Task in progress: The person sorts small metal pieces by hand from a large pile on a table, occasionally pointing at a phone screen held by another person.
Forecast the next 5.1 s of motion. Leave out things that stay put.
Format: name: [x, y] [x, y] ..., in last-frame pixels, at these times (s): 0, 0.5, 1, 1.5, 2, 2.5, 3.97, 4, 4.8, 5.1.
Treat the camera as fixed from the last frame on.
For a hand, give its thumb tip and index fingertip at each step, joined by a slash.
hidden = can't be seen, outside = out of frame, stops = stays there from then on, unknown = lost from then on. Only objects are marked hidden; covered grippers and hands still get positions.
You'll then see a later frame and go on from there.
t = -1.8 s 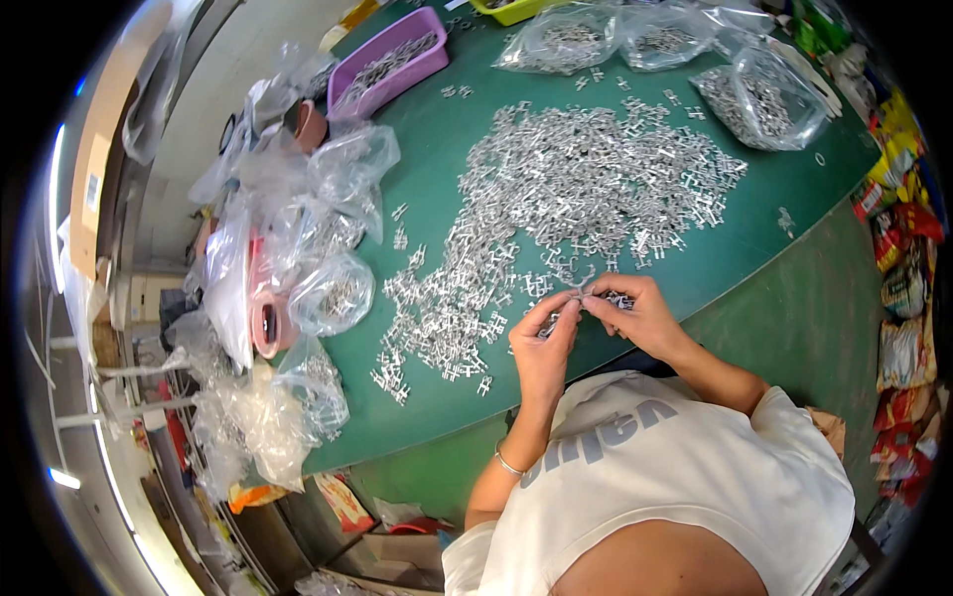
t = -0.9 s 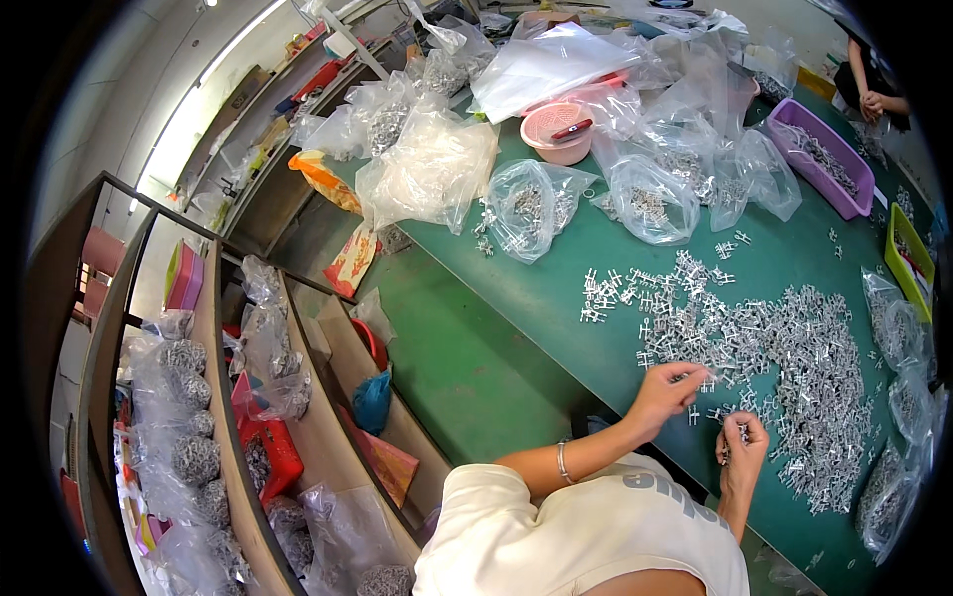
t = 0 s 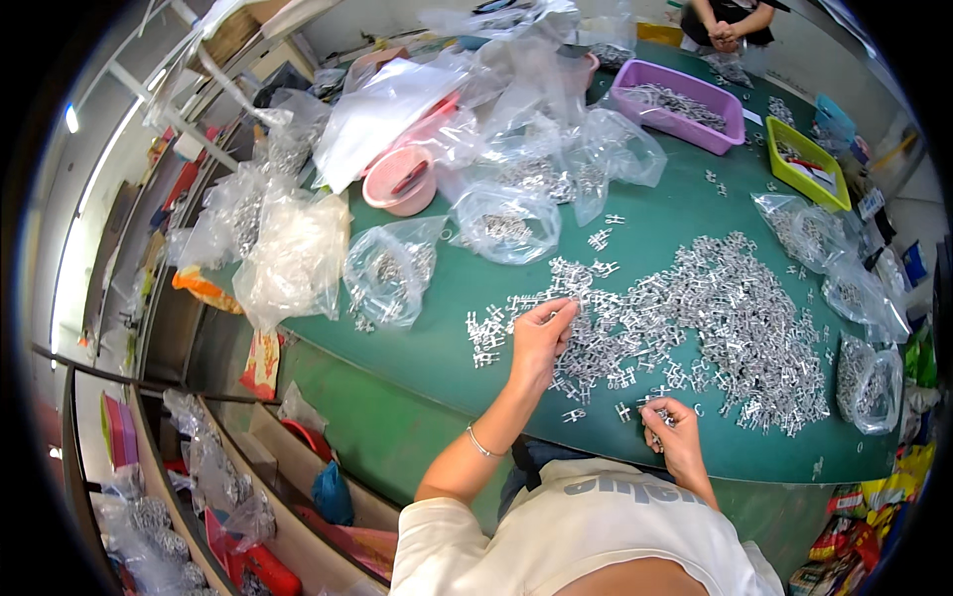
clear plastic bag with a few metal pieces: [619, 152] [619, 152] [619, 152] [619, 152] [601, 159] [611, 154] [612, 197] [612, 197] [620, 195] [620, 195]
single curved metal piece: [581, 298] [645, 244] [660, 189] [658, 164] [598, 178] [602, 195] [604, 231] [604, 231] [596, 238] [376, 346]
handful of small metal pieces: [661, 422] [684, 416] [683, 409] [688, 408] [715, 370] [648, 208] [666, 240] [666, 240] [676, 264] [698, 322]
handful of small metal pieces: hidden hidden hidden hidden hidden hidden [576, 225] [576, 225] [560, 251] [554, 289]
left hand: [573, 306]/[577, 304] [642, 262]/[642, 255] [659, 203]/[660, 200] [659, 171]/[657, 170] [598, 188]/[594, 185] [604, 205]/[604, 205] [600, 222]/[600, 225] [600, 222]/[600, 225] [585, 242]/[586, 242] [386, 354]/[388, 350]
right hand: [644, 411]/[643, 413] [667, 404]/[664, 408] [667, 400]/[663, 401] [671, 399]/[668, 400] [692, 359]/[690, 347] [636, 185]/[633, 192] [644, 235]/[643, 244] [644, 235]/[644, 244] [661, 236]/[651, 243] [681, 288]/[674, 299]

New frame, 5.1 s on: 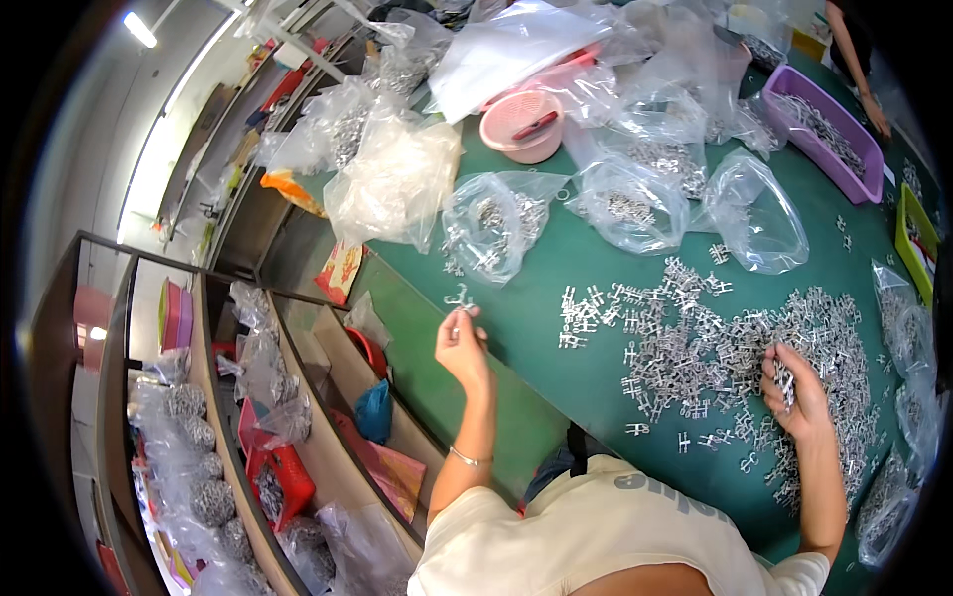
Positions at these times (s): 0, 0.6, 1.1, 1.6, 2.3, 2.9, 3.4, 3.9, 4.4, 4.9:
single curved metal piece: [460, 299] [424, 240] hidden hidden hidden hidden hidden hidden hidden hidden
handful of small metal pieces: [785, 383] [749, 441] [724, 439] [719, 451] [743, 463] [736, 479] [776, 548] [787, 568] [721, 505] [698, 479]
handful of small metal pieces: [661, 299] [623, 366] [593, 411] [621, 416] [657, 443] [653, 442] [840, 486] [823, 531] hidden hidden
left hand: [468, 310]/[472, 306] [426, 254]/[416, 250] [610, 405]/[614, 390] [641, 416]/[642, 401] [653, 391]/[702, 400] [669, 403]/[682, 413] [863, 467]/[861, 474] [850, 518]/[846, 520] [742, 488]/[749, 489] [719, 456]/[726, 455]
right hand: [782, 340]/[772, 348] [757, 403]/[743, 412] [705, 428]/[712, 417] [756, 426]/[725, 417] [764, 444]/[758, 433] [757, 463]/[748, 453] [794, 541]/[792, 534] [802, 566]/[801, 559] [776, 504]/[798, 495] [730, 477]/[754, 458]

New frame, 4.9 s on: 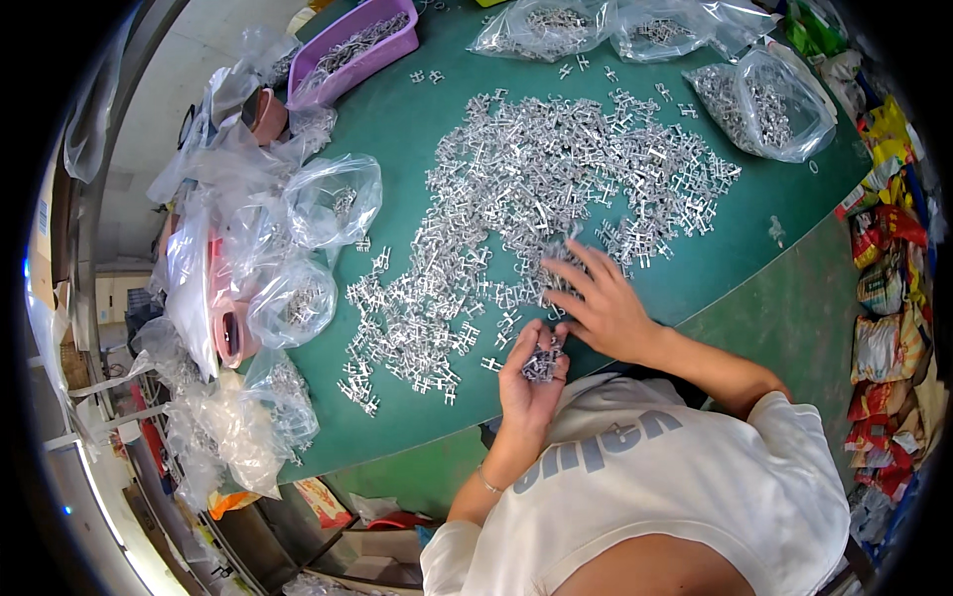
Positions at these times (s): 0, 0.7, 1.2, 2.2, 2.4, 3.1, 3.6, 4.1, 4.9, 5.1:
handful of small metal pieces: [541, 362] [525, 371] hidden hidden hidden hidden [488, 359] [487, 367] [510, 387] [511, 386]
small cluster of metal pieces: hidden hidden hidden hidden hidden [571, 275] [557, 296] [548, 297] [542, 306] [541, 308]
left hand: [528, 331]/[537, 320] [503, 337]/[522, 340] [558, 305]/[551, 280] [491, 333]/[486, 325] [477, 339]/[469, 328] [522, 340]/[508, 329] [503, 339]/[507, 335] [503, 348]/[504, 333] [495, 356]/[520, 351] [496, 356]/[520, 345]
right hand: [564, 325]/[555, 291] [616, 240]/[612, 216] [593, 252]/[586, 235] [562, 297]/[557, 266] [594, 245]/[598, 226] [576, 279]/[572, 276] [552, 302]/[540, 297] [552, 288]/[540, 288] [537, 306]/[533, 290] [536, 305]/[534, 303]

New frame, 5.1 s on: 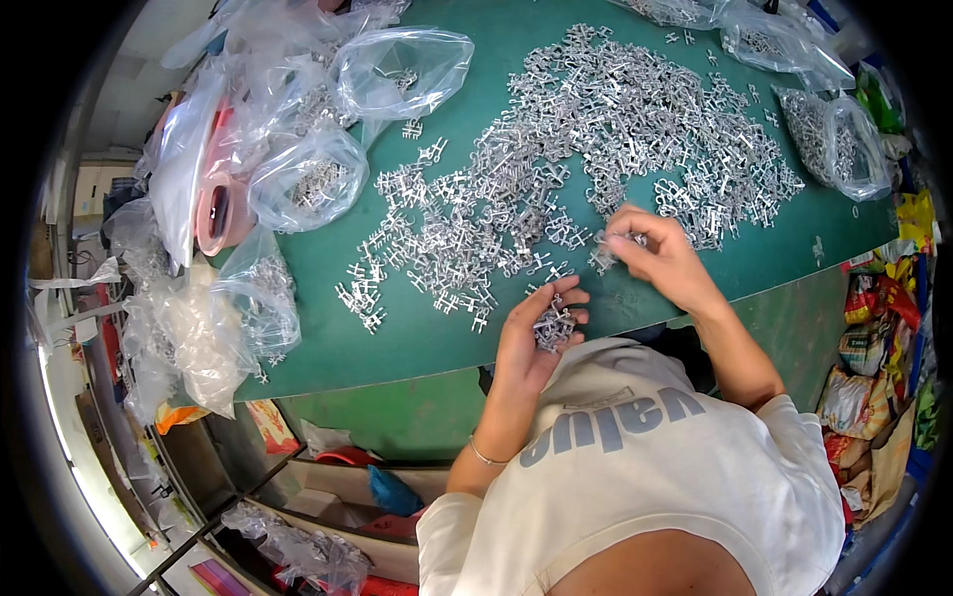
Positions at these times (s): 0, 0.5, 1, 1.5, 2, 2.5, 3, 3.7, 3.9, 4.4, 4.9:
handful of small metal pieces: [554, 325] [556, 322] [550, 315] [552, 301] [541, 301] [545, 307] [544, 301] [561, 275] [555, 271] [551, 301] [547, 331]
small cluster of metal pieces: [616, 244] [609, 244] [602, 245] [601, 253] [601, 273] [606, 283] [607, 266] hidden hidden hidden [640, 259]
left hand: [545, 287]/[572, 282] [546, 288]/[570, 279] [543, 282]/[556, 262] [557, 272]/[556, 245] [569, 285]/[563, 256] [580, 301]/[577, 274] [575, 291]/[574, 271] [588, 273]/[576, 261] [592, 270]/[585, 259] [563, 269]/[565, 261] [528, 300]/[559, 282]
right hand: [613, 240]/[610, 237] [570, 240]/[567, 226] [602, 226]/[600, 241] [591, 249]/[582, 244] [597, 259]/[589, 265] [602, 272]/[602, 285] [604, 263]/[613, 270] [610, 224]/[605, 227] [610, 231]/[611, 247] [622, 220]/[610, 207] [643, 226]/[614, 229]

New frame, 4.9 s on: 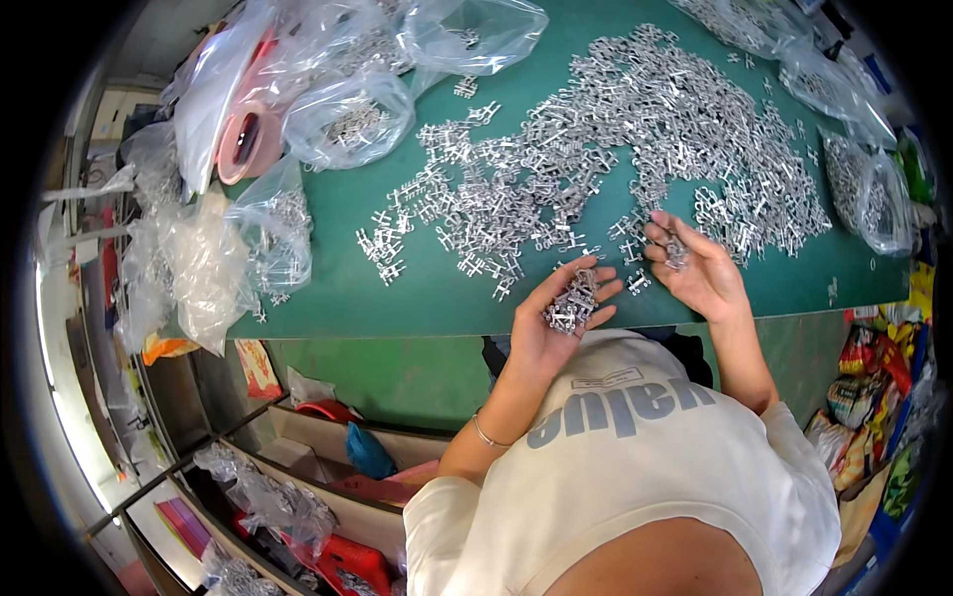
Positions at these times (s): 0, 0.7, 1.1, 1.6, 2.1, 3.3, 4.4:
handful of small metal pieces: [572, 304] [581, 299] [584, 309] [591, 329] [582, 314] [592, 315] [593, 304]
small cluster of metal pieces: [673, 250] [637, 261] hidden hidden hidden hidden hidden
small cluster of metal pieces: hidden hidden hidden [654, 186] hidden [674, 201] hidden
left hand: [558, 270]/[591, 259] [562, 262]/[597, 252] [570, 271]/[593, 274] [590, 299]/[603, 295] [584, 277]/[597, 280] [593, 277]/[605, 290] [582, 266]/[612, 269]
right hand: [681, 219]/[652, 217] [659, 272]/[617, 222] [616, 246]/[599, 219] [651, 199]/[642, 174] [615, 176]/[625, 171] [652, 207]/[652, 190] [621, 203]/[621, 183]

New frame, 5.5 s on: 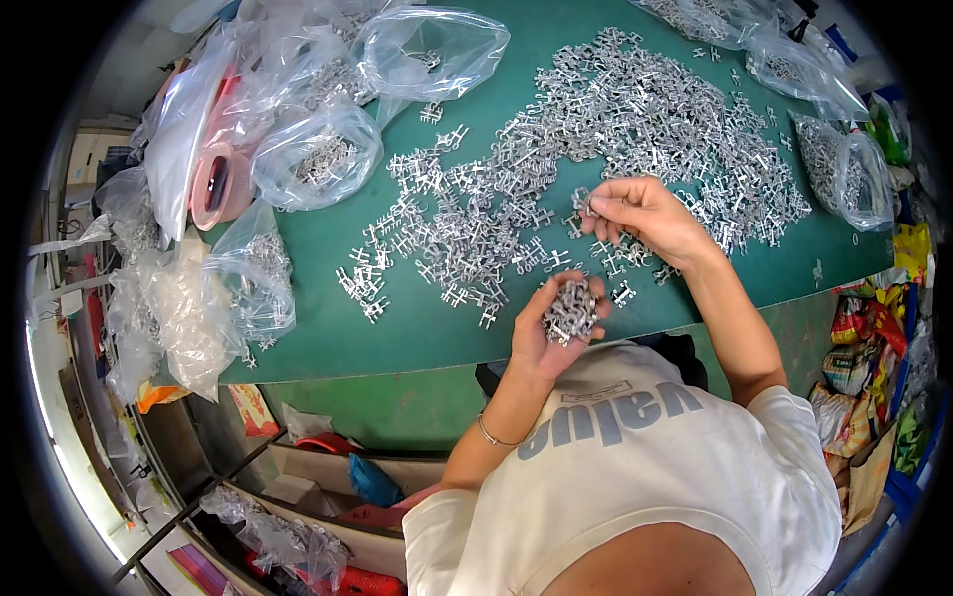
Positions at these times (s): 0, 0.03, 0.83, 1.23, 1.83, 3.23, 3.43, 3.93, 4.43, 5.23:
handful of small metal pieces: [570, 311] [569, 307] [572, 276] [621, 234] hidden hidden hidden hidden hidden hidden
left hand: [536, 285]/[573, 272] [537, 281]/[574, 267] [548, 263]/[554, 234] [660, 272]/[628, 191] [554, 246]/[555, 213] [630, 292]/[642, 249] [595, 256]/[609, 228] [558, 198]/[563, 180] [607, 229]/[619, 205] [615, 231]/[619, 215]
right hand: [596, 202]/[588, 221] [597, 212]/[591, 229] [600, 235]/[573, 209] [635, 198]/[604, 185] [844, 151]/[857, 143] [681, 285]/[689, 246] [707, 243]/[711, 222] [738, 211]/[749, 189] [703, 247]/[711, 222] [705, 252]/[711, 225]

